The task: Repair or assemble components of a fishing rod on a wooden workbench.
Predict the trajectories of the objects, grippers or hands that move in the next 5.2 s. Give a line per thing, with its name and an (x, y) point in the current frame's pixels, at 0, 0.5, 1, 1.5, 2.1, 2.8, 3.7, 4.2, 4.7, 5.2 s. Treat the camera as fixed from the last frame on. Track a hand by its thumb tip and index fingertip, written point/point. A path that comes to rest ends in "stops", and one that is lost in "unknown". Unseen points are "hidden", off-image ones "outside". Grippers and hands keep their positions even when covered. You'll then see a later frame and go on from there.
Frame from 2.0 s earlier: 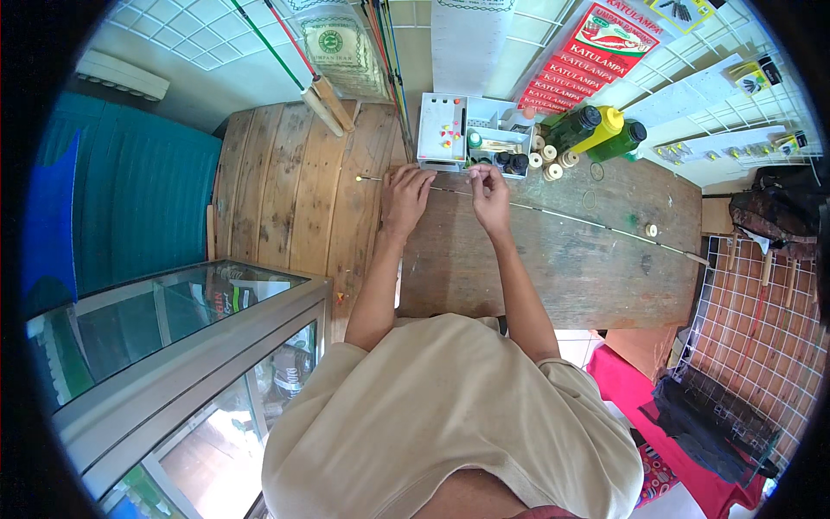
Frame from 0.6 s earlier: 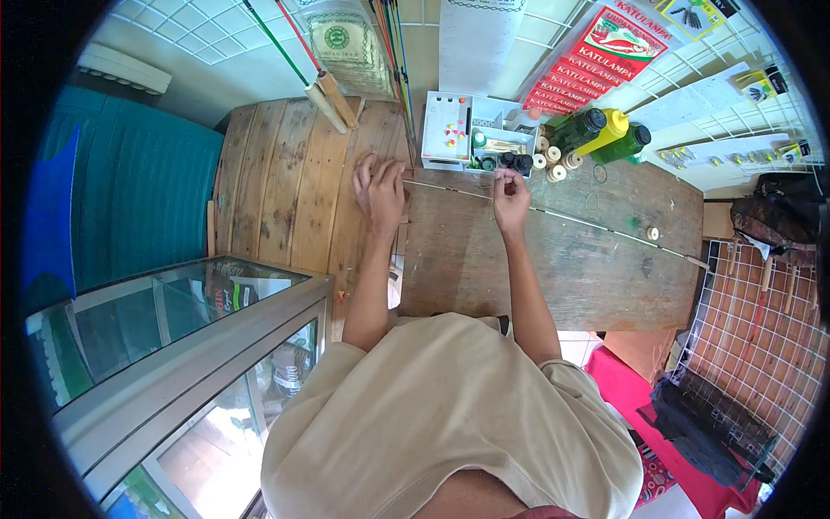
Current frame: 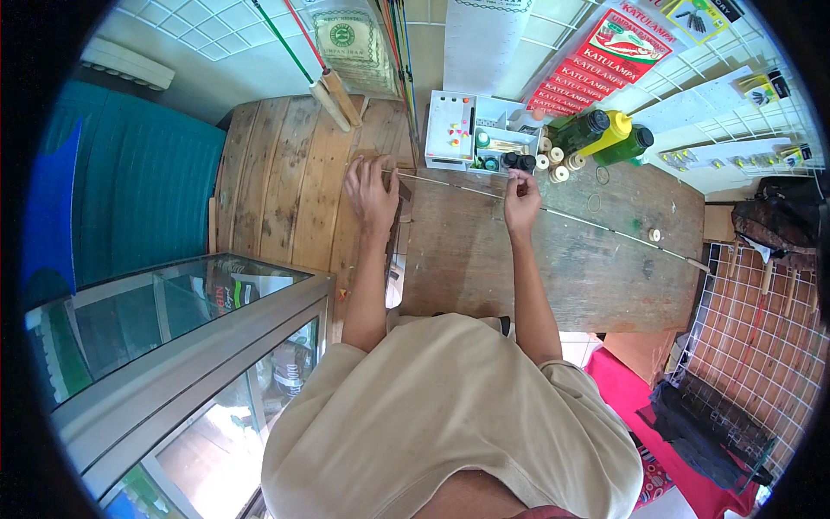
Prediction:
left hand: (394, 172)/(385, 157) (393, 173)/(384, 158) (389, 174)/(381, 156) (460, 179)/(464, 160) (437, 175)/(441, 169) (443, 184)/(447, 178) (442, 187)/(446, 182) (450, 190)/(451, 184) stops
right hand: (511, 175)/(510, 174) (511, 172)/(509, 171) (520, 170)/(518, 168) (485, 177)/(481, 173) (472, 181)/(471, 176) (465, 191)/(466, 180) (468, 193)/(465, 186) (467, 192)/(463, 183) stops

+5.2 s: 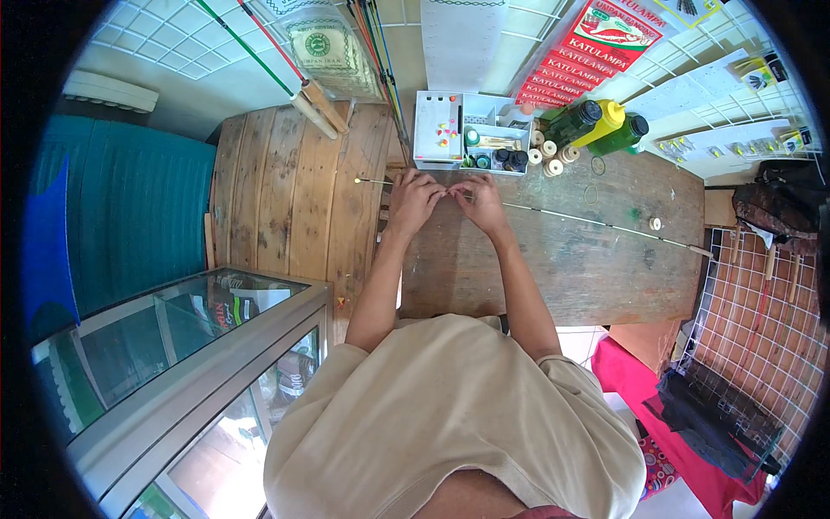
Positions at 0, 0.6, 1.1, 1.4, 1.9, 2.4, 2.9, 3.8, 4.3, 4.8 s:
left hand: (442, 194)/(441, 190) (451, 194)/(450, 189) (447, 193)/(445, 188) (446, 193)/(445, 188) (445, 194)/(442, 183) (399, 186)/(393, 169) (393, 185)/(391, 174) (393, 184)/(394, 168) (399, 181)/(404, 170) (399, 183)/(404, 169)
right hand: (454, 195)/(452, 189) (501, 175)/(501, 178) (497, 185)/(500, 184) (477, 193)/(481, 189) (472, 189)/(475, 190) (470, 190)/(473, 188) (466, 189)/(468, 185) (455, 199)/(453, 175) (429, 191)/(432, 171) (429, 180)/(425, 172)

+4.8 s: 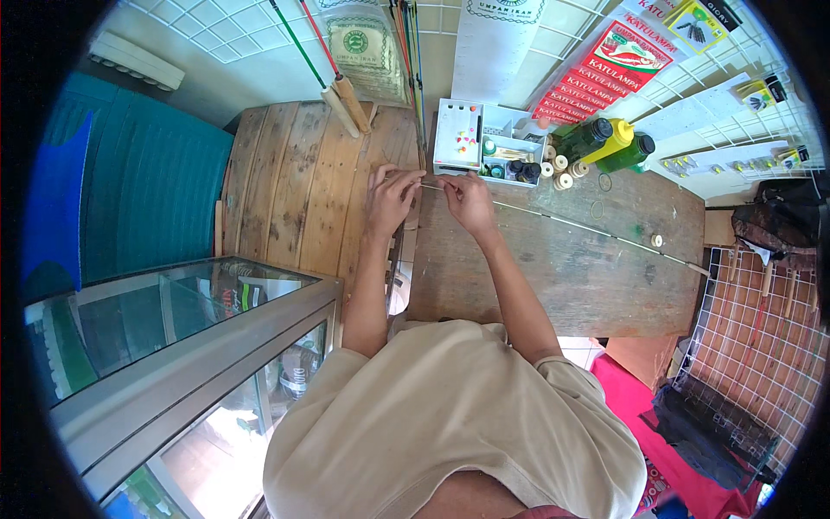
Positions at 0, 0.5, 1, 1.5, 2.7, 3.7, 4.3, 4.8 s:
left hand: (416, 186)/(422, 172) (414, 179)/(410, 172) (396, 180)/(387, 161) (394, 180)/(385, 161) (383, 178)/(376, 166) (390, 177)/(370, 156) (389, 175)/(369, 161) (387, 178)/(371, 167)
right hand: (444, 185)/(440, 178) (449, 176)/(448, 171) (471, 171)/(468, 165) (484, 169)/(483, 165) (502, 170)/(499, 168) (499, 166)/(496, 166) (502, 161)/(494, 164) (508, 161)/(500, 162)

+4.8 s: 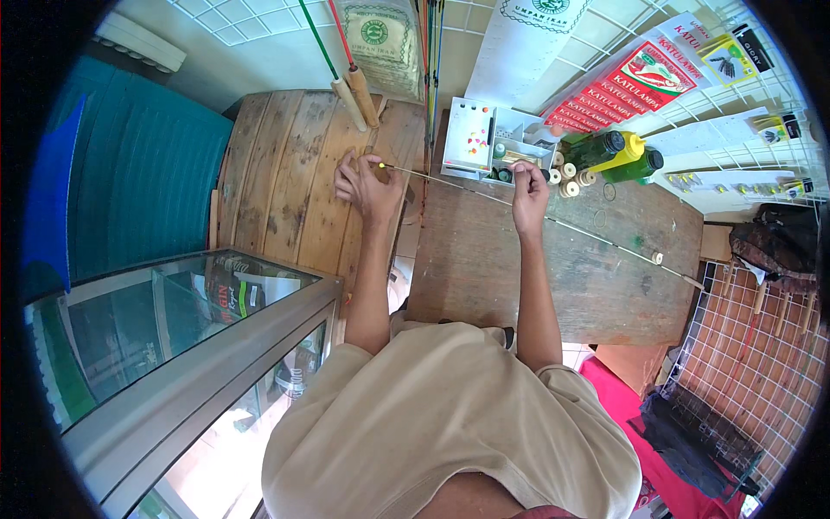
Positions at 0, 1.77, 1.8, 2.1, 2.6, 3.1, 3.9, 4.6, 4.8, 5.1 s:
left hand: (391, 174)/(376, 162) (430, 181)/(436, 173) (427, 180)/(433, 171) (462, 191)/(469, 176) (438, 181)/(446, 173) (443, 186)/(449, 179) (447, 190)/(450, 184) (441, 192)/(446, 187) stops
right hand: (518, 165)/(510, 166) (481, 184)/(478, 180) (482, 184)/(478, 180) (471, 190)/(467, 185) (478, 190)/(474, 185) (474, 192)/(472, 186) (473, 199)/(473, 190) stops

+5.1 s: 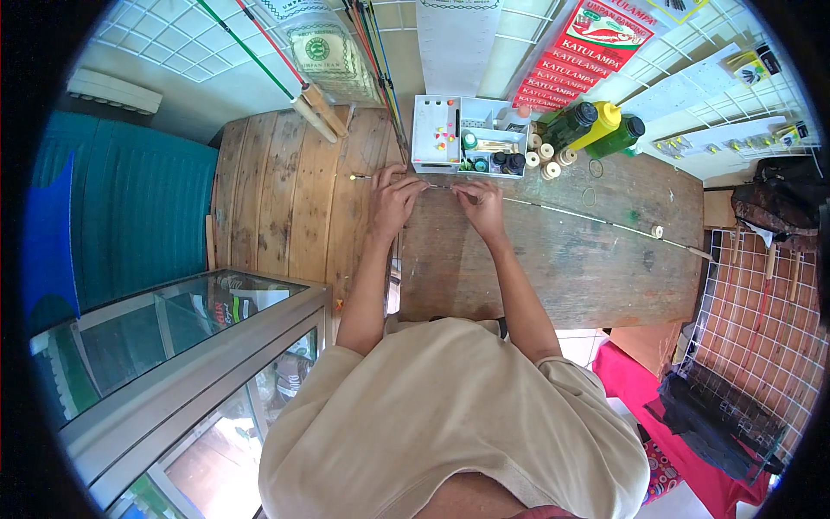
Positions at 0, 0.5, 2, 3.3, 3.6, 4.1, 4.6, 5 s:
left hand: (418, 190)/(424, 184) (421, 191)/(426, 185) (433, 192)/(432, 183) stops
right hand: (456, 195)/(451, 186) (454, 195)/(450, 188) (460, 185)/(456, 176) (457, 189)/(445, 177) (455, 189)/(446, 182) (472, 179)/(473, 176) (493, 178)/(496, 177) (510, 173)/(509, 174)

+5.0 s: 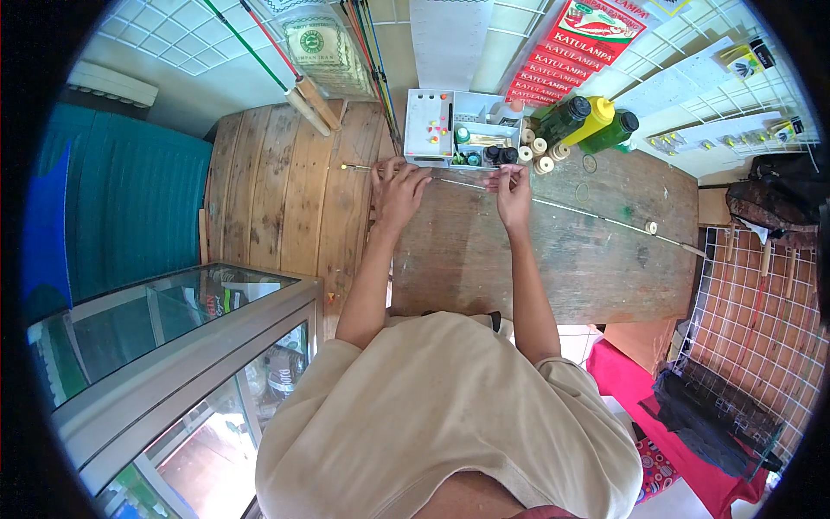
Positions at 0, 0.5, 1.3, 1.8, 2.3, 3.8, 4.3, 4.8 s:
left hand: (427, 181)/(426, 170) (455, 182)/(455, 176) (457, 181)/(457, 174) (444, 178)/(444, 167) (423, 178)/(423, 171) (422, 175)/(424, 171) (423, 173)/(421, 172) (423, 181)/(423, 174)
right hand: (503, 167)/(502, 169) (515, 170)/(513, 170) (469, 166)/(466, 163) (482, 160)/(487, 151) (470, 165)/(470, 158) (475, 160)/(473, 160) (470, 164)/(470, 163) (457, 175)/(463, 172)

